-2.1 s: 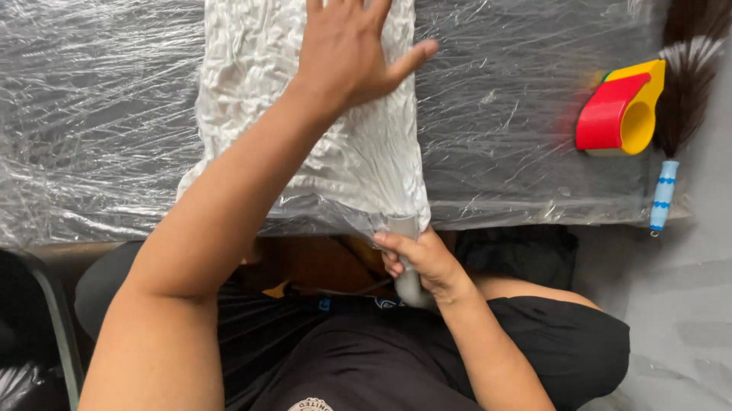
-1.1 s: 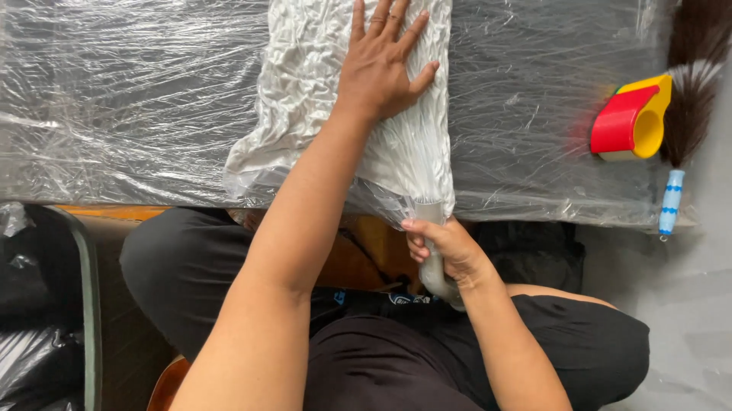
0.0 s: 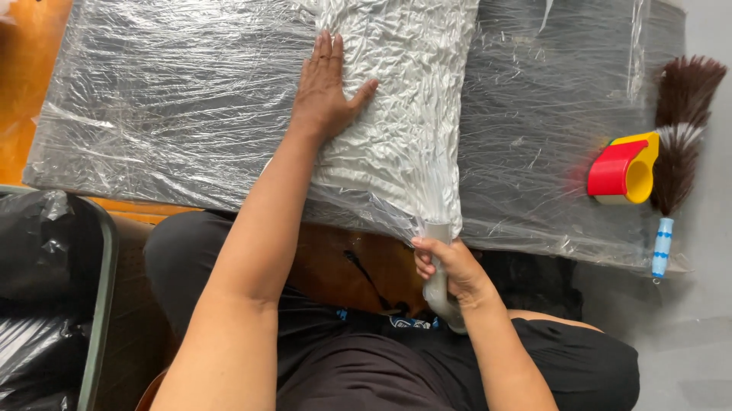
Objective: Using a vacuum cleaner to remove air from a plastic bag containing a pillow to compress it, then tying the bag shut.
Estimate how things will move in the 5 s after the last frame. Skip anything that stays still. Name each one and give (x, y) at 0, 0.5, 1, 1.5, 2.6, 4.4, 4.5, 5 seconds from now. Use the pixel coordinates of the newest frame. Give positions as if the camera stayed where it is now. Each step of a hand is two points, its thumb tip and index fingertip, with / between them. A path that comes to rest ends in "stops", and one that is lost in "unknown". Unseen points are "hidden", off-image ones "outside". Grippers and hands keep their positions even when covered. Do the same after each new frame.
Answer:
white pillow in clear plastic bag: (391, 86) (389, 80) (390, 84) (383, 85) (399, 80) (407, 56) (407, 68) (387, 97)
grey vacuum hose with nozzle: (437, 272) (435, 272) (437, 272) (435, 268) (440, 264) (442, 260) (446, 252) (441, 261)
left hand: (376, 81)/(335, 35) (370, 80)/(335, 38) (367, 76)/(334, 40) (409, 27)/outside outside outside (441, 18)/outside (458, 104)/(441, 54)
right hand: (418, 243)/(422, 249) (415, 242)/(421, 251) (417, 239)/(423, 247) (416, 238)/(422, 247) (420, 238)/(421, 240) (421, 240)/(415, 230) (420, 223)/(434, 241) (419, 233)/(421, 236)

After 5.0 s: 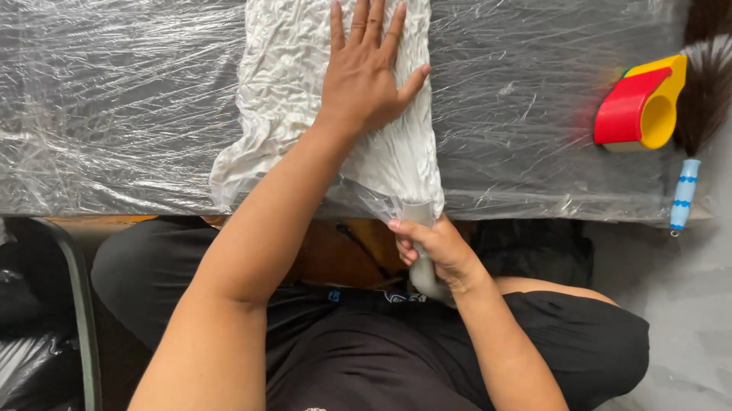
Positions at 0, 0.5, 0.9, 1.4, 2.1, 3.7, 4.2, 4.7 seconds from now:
white pillow in clear plastic bag: (335, 69) (333, 48) (341, 25) (340, 30) (343, 41) (346, 30) (329, 28) (341, 40)
grey vacuum hose with nozzle: (422, 255) (419, 260) (421, 257) (420, 259) (421, 259) (407, 248) (416, 248) (418, 263)
left hand: (427, 63)/outside (418, 56)/outside (334, 80)/(302, 16) (318, 86)/(275, 23) (317, 90)/(283, 31) outside unknown
right hand: (395, 225)/(398, 227) (394, 228)/(398, 235) (395, 228)/(397, 231) (392, 226)/(399, 233) (389, 222)/(402, 235) (385, 241)/(385, 217) (394, 251)/(396, 215) (394, 246)/(390, 235)

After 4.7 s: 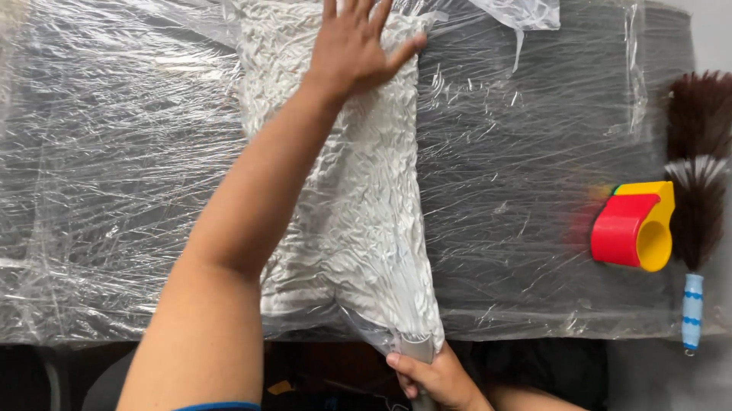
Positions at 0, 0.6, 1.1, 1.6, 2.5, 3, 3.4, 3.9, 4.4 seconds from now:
white pillow in clear plastic bag: (341, 154) (341, 170) (335, 206) (329, 207) (322, 194) (321, 198) (321, 199) (326, 198) (320, 197)
right hand: (395, 362)/(392, 347) (396, 358)/(396, 355) (391, 354)/(391, 350) (390, 362)/(390, 353) (388, 359)/(395, 364) (388, 358)/(395, 366) (389, 358)/(394, 362) (392, 355)/(396, 356) (389, 356)/(407, 373)

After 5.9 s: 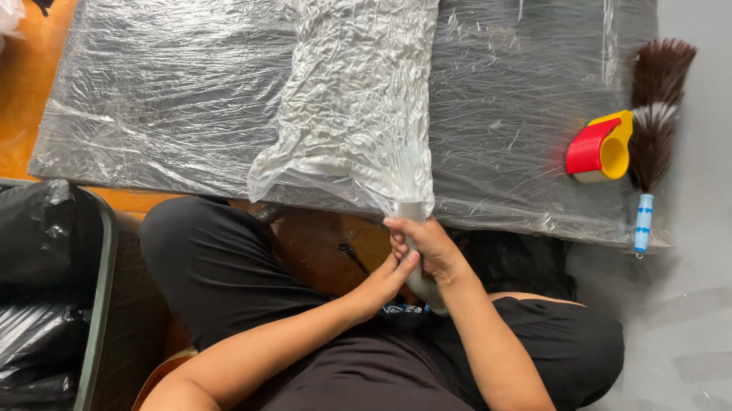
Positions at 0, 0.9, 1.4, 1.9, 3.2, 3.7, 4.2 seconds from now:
white pillow in clear plastic bag: (359, 82) (358, 87) (356, 84) (353, 82) (347, 76) (353, 74) (366, 65)
grey vacuum hose with nozzle: (413, 257) (413, 257) (407, 257) (406, 259) (421, 273) (359, 257) (370, 235)
left hand: (425, 248)/(419, 250) (407, 231)/(429, 270) (404, 234)/(420, 272) (400, 238)/(414, 266) (429, 276)/(426, 290) (341, 249)/(365, 266) (343, 218)/(356, 237)
right hand: (386, 216)/(401, 237) (391, 218)/(381, 231) (402, 213)/(380, 222) (391, 209)/(404, 226) (402, 167)/(415, 186) (408, 189)/(430, 191) (444, 174)/(463, 161)

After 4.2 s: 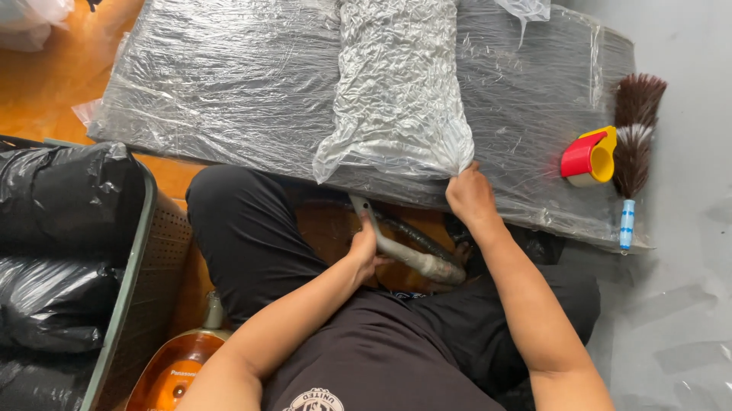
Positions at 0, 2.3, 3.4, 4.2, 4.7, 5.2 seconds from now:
white pillow in clear plastic bag: (397, 80) (403, 123) (408, 79) (405, 80) (428, 42) (407, 77)
grey vacuum hose with nozzle: (377, 237) (478, 241) stops
left hand: (364, 208)/(369, 232) outside outside (383, 79)/(342, 90) outside (448, 176)/(456, 132)
right hand: (456, 180)/(472, 172) (484, 167)/(498, 180) (470, 194)/(474, 206) (468, 196)/(468, 210) (438, 184)/(441, 198) (396, 202)/(405, 218)

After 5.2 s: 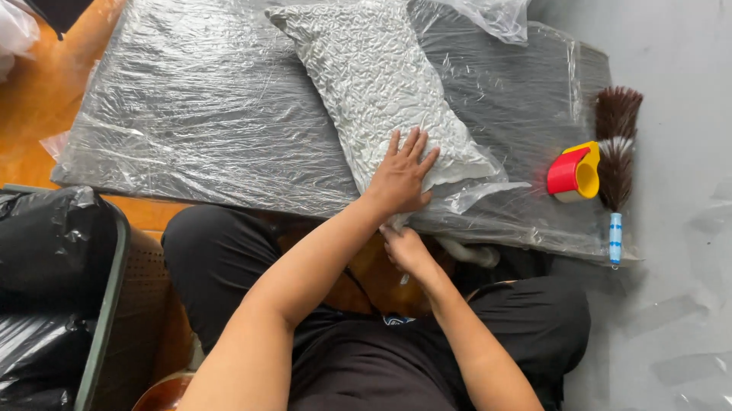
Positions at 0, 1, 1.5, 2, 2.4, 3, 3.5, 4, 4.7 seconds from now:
white pillow in clear plastic bag: (383, 97) (397, 98) (381, 85) (374, 117) (364, 125) (363, 131) (369, 119) (367, 118) (374, 118)
left hand: (431, 196)/(436, 151) (384, 78)/(356, 83) unknown
right hand: (378, 225)/(390, 239) (407, 226)/(414, 230) (457, 190)/(450, 205) (421, 235)/(427, 240) (410, 236)/(416, 243) (407, 230)/(414, 244) (399, 229)/(406, 238) (401, 243)/(412, 230) (409, 247)/(410, 253)

